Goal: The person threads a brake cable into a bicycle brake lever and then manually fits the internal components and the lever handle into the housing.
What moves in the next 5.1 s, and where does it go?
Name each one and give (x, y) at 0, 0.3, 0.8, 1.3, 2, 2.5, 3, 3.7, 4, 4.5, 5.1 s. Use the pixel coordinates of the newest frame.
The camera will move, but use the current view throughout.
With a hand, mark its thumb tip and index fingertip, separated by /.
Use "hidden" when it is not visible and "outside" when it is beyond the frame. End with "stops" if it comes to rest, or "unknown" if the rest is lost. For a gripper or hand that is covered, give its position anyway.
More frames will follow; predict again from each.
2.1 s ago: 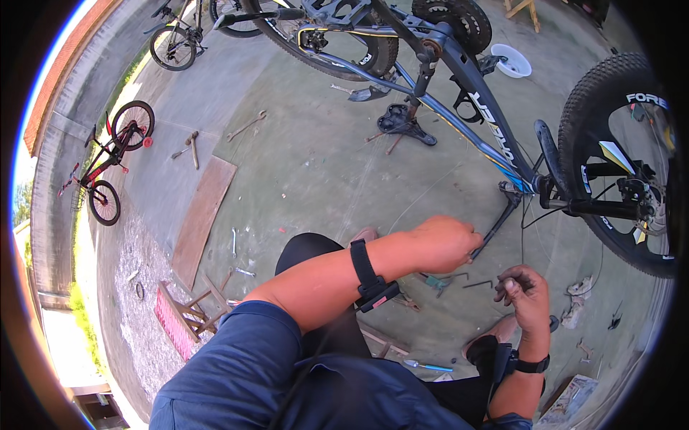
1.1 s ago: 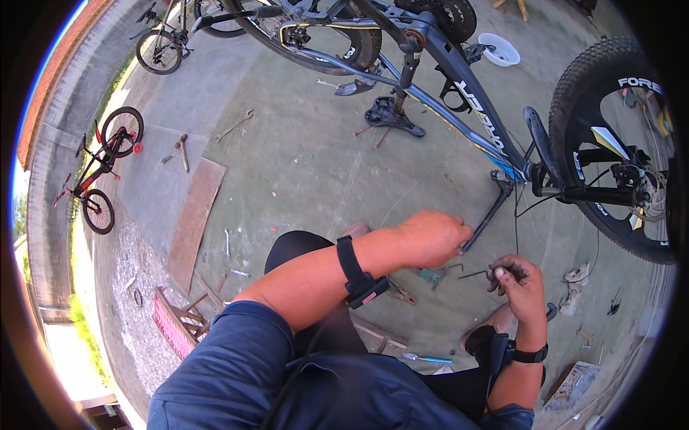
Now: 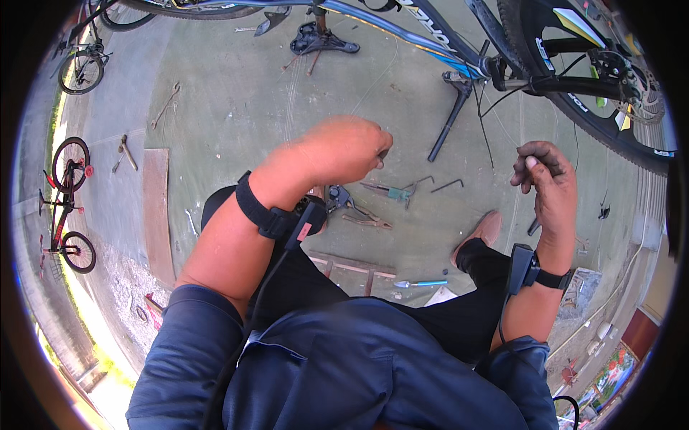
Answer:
black brake lever and shifter unit: (339, 198) (339, 198) (339, 198) (339, 198) (339, 198) (385, 169) (479, 211) (460, 217) (447, 230) (458, 240) (475, 251)
thin silver brake cable: hidden (372, 96) (372, 96) (372, 96) (298, 121) (360, 69) (405, 130) (453, 121) (437, 126) (428, 126) (417, 118)
left hand: (372, 163)/(370, 155) (369, 155)/(364, 145) (343, 138)/(340, 128) (262, 154)/(261, 142) (240, 151)/(239, 142) (319, 148)/(320, 136) (448, 184)/(455, 168) (458, 151)/(454, 148) (444, 113)/(442, 120) (424, 92)/(421, 103) (362, 45)/(376, 49)
right hand: (530, 159)/(523, 152) (531, 158)/(522, 149) (443, 157)/(442, 157) (348, 212)/(361, 199) (344, 204)/(356, 195) (409, 183)/(413, 164) (470, 214)/(483, 197) (452, 216)/(447, 194) (444, 213)/(430, 204) (459, 192)/(441, 199) (469, 206)/(448, 219)

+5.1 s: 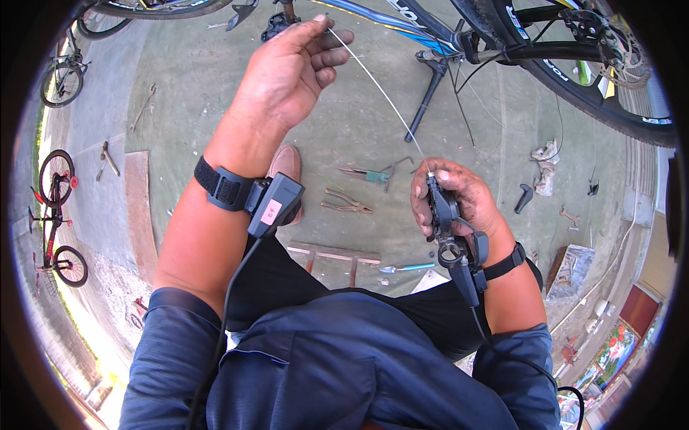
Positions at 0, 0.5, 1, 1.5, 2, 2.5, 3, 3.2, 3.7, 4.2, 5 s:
black brake lever and shifter unit: (447, 218) (462, 213) (468, 211) (470, 208) (467, 205) (461, 204) (460, 208) (461, 209) (462, 213) (463, 214) (468, 204)
thin silver brake cable: (382, 90) (369, 70) (368, 62) (368, 51) (416, 57) (457, 122) (434, 102) (426, 103) (428, 110) (428, 111) (430, 106)
left hand: (315, 19)/(331, 22) (235, 4)/(248, 1) (225, 5)/(239, 0) (210, 8)/(227, 3) outside (419, 120)/(416, 122) (445, 123)/(440, 125) (441, 130)/(434, 127) (447, 139)/(437, 134) (451, 145)/(439, 138) (444, 121)/(436, 122)
right hand: (441, 174)/(420, 190) (462, 160)/(446, 190) (470, 157)/(455, 191) (473, 151)/(459, 184) (470, 144)/(455, 179) (461, 148)/(451, 181) (459, 149)/(445, 183) (461, 147)/(439, 174) (459, 152)/(443, 183) (459, 155)/(433, 175) (466, 144)/(451, 174)

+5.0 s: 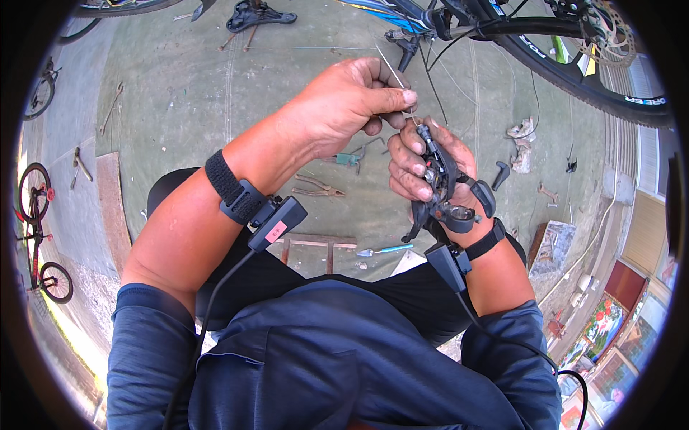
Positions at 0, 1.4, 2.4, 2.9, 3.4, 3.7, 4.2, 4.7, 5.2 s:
black brake lever and shifter unit: (444, 181) (445, 177) (417, 101) (418, 99) (420, 95) (423, 93) (419, 97) (412, 98) (410, 101)
thin silver brake cable: (398, 81) (402, 80) (345, 33) (340, 39) (339, 37) (341, 40) (340, 43) (341, 43) (340, 54)
left hand: (413, 95)/(406, 97) (419, 96)/(407, 95) (366, 43)/(360, 47) (361, 48)/(356, 51) (359, 44)/(355, 48) (362, 47)/(357, 52) (359, 51)/(356, 55) (357, 49)/(356, 52) (358, 59)/(355, 67)
right hand: (439, 118)/(423, 150) (435, 112)/(426, 144) (504, 103)/(413, 82) (481, 101)/(444, 70) (424, 126)/(440, 79) (434, 119)/(469, 69) (439, 120)/(465, 78) (434, 125)/(461, 86) (430, 125)/(458, 89)

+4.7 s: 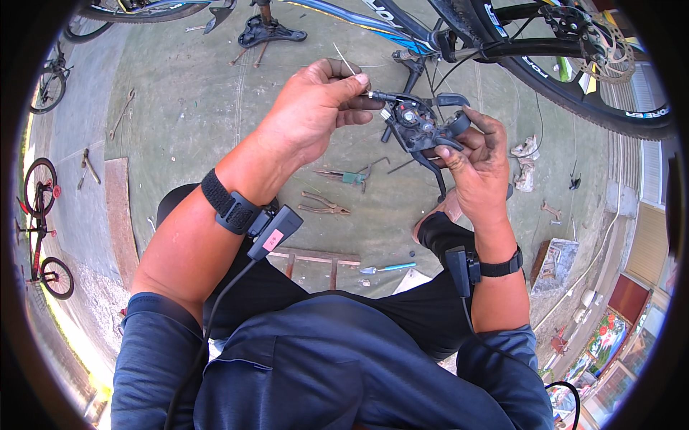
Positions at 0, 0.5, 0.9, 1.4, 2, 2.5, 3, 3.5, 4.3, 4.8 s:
thin silver brake cable: (350, 68) (348, 78) (346, 75) (351, 80) (347, 73) (338, 65) (336, 65) (336, 69) (338, 71) (349, 61)
left hand: (365, 75)/(363, 77) (365, 83)/(363, 91) (363, 79)/(361, 88) (364, 87)/(366, 96) (362, 82)/(361, 89) (360, 77)/(357, 84) (359, 75)/(356, 82) (361, 79)/(356, 83) (363, 76)/(359, 79) (372, 78)/(365, 70)
right hand: (437, 149)/(463, 111) (432, 149)/(461, 113) (431, 149)/(460, 113) (427, 156)/(460, 117) (425, 158)/(455, 118) (426, 156)/(456, 116) (425, 152)/(459, 114) (429, 149)/(460, 114) (432, 143)/(456, 105) (425, 150)/(421, 124)

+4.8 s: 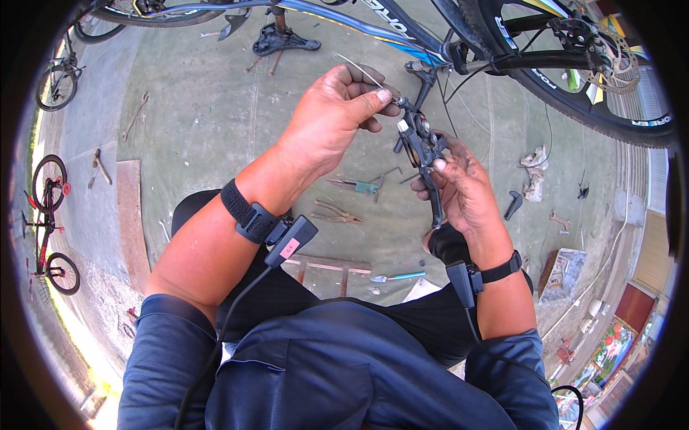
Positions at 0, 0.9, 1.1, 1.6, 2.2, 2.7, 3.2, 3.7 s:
black brake lever and shifter unit: (422, 145) (410, 145) (408, 145) (414, 161) (389, 178) (409, 170) (429, 159) (429, 159)
thin silver brake cable: (366, 74) (360, 66) (352, 62) (442, 127) (401, 126) (384, 67) (410, 75) (438, 79)
left hand: (388, 92)/(381, 83) (385, 96)/(381, 82) (385, 95)/(381, 81) (403, 175)/(410, 163) (405, 140)/(419, 127) (251, 22)/(270, 14) (305, 32)/(325, 31) (268, 27)/(284, 23)
right hand: (438, 162)/(434, 136) (422, 168)/(428, 138) (418, 172)/(425, 141) (439, 150)/(428, 139) (418, 181)/(411, 180) (497, 155)/(489, 152) (525, 150)/(521, 147) (562, 160)/(550, 160)

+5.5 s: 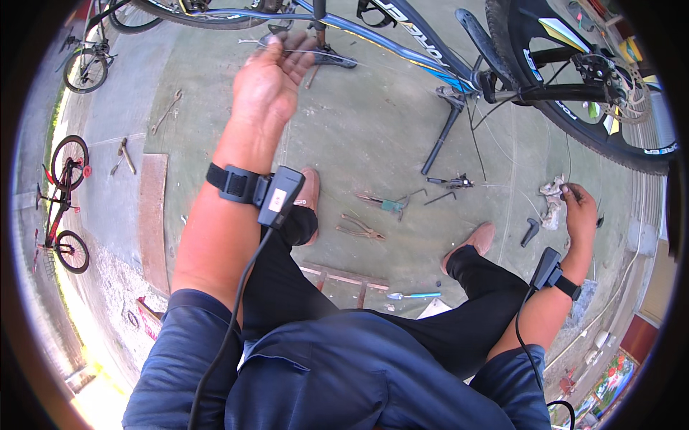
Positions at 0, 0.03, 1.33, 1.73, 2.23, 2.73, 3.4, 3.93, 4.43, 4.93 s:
thin silver brake cable: (431, 77) (438, 91) (452, 180) (451, 188) (447, 186) (445, 177) (441, 177) (437, 177) (443, 182) (428, 177)
left hand: (273, 38)/(289, 36) (282, 40)/(299, 38) (440, 193)/(436, 181) (442, 195)/(441, 184) (438, 190)/(441, 185) (442, 174)/(442, 168) (428, 198)/(441, 193) (434, 165)/(434, 160) (431, 185)/(435, 177) (427, 159)/(428, 154)
right hand: (564, 190)/(563, 185) (564, 190)/(563, 185) (465, 180)/(464, 179) (448, 201)/(446, 197) (446, 196)/(444, 194) (447, 192)/(442, 192) (441, 192)/(434, 193) (442, 188)/(432, 187) stops

